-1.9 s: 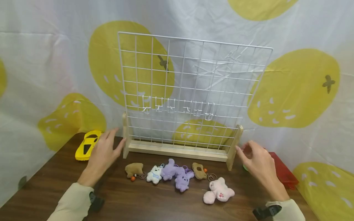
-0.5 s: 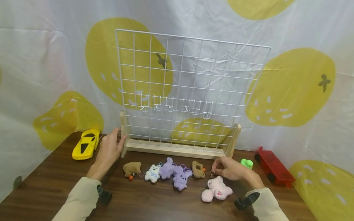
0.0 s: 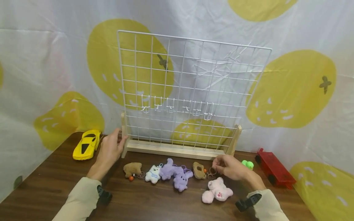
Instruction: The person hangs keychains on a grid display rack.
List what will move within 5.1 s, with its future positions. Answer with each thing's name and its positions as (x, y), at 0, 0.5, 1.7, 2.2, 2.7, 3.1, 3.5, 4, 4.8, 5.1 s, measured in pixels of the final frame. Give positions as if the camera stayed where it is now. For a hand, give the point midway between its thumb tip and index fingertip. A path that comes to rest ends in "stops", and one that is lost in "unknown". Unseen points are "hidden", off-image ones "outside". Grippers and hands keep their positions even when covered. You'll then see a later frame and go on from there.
brown plush animal keychain: (199, 171) (204, 166) (208, 133) (206, 129) stops
pink plush keychain: (219, 190) (219, 190) (219, 190) (219, 190) (219, 190) (219, 190) (219, 190) (214, 193) (214, 174) (212, 171)
right hand: (214, 165) (211, 150) (215, 116) (212, 117) (213, 134) (215, 162) (222, 178) (219, 184) (222, 165) (221, 157)

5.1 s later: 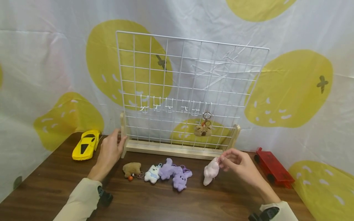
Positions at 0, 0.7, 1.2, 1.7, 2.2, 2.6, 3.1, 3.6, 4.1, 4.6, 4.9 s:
pink plush keychain: (211, 170) (203, 151) (194, 139) (192, 131) (190, 128) (190, 127) (188, 126) (193, 126) stops
right hand: (220, 156) (213, 140) (202, 126) (200, 114) (199, 112) (199, 112) (196, 115) (195, 137) (190, 166) (190, 171) (189, 165)

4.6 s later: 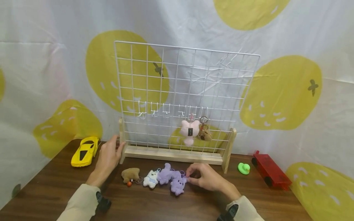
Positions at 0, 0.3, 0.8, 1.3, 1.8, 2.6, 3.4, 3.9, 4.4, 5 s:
purple plush bunny keychain: (178, 185) (178, 184) (179, 181) (179, 181) (178, 170) (177, 136) (176, 131) stops
right hand: (188, 175) (187, 169) (187, 162) (187, 162) (185, 151) (186, 121) (184, 115) stops

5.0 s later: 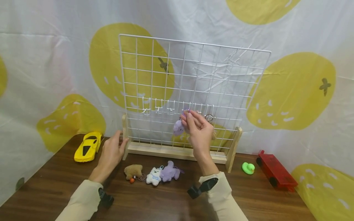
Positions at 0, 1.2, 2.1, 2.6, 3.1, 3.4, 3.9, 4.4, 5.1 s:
purple plush bunny keychain: (169, 173) (169, 173) (169, 173) (170, 175) (171, 175) (171, 175) (171, 177) (173, 174) (173, 162)
right hand: (189, 112) (189, 139) (182, 168) (183, 171) (183, 171) (185, 172) (183, 170) (179, 160) (177, 143)

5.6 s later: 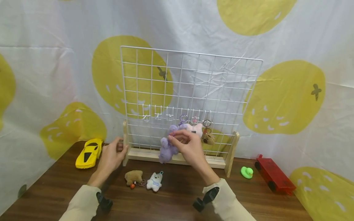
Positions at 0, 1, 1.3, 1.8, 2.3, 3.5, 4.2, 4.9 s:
purple plush bunny keychain: (167, 150) (161, 133) (161, 131) (167, 131) stops
white plush bear keychain: (154, 182) (154, 182) (154, 182) (154, 182) (154, 182) (152, 185) (162, 168) (165, 164)
right hand: (171, 135) (170, 121) (170, 120) (175, 125) (170, 149) (166, 176) (169, 160) (170, 154)

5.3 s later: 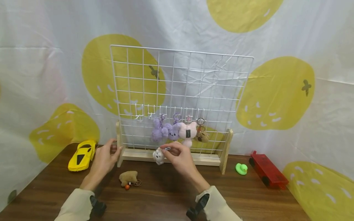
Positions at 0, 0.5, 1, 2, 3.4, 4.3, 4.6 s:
white plush bear keychain: (158, 157) (157, 156) (157, 152) (145, 137) (146, 128) stops
right hand: (164, 147) (164, 141) (163, 138) (154, 125) (153, 127) (149, 160) (142, 175)

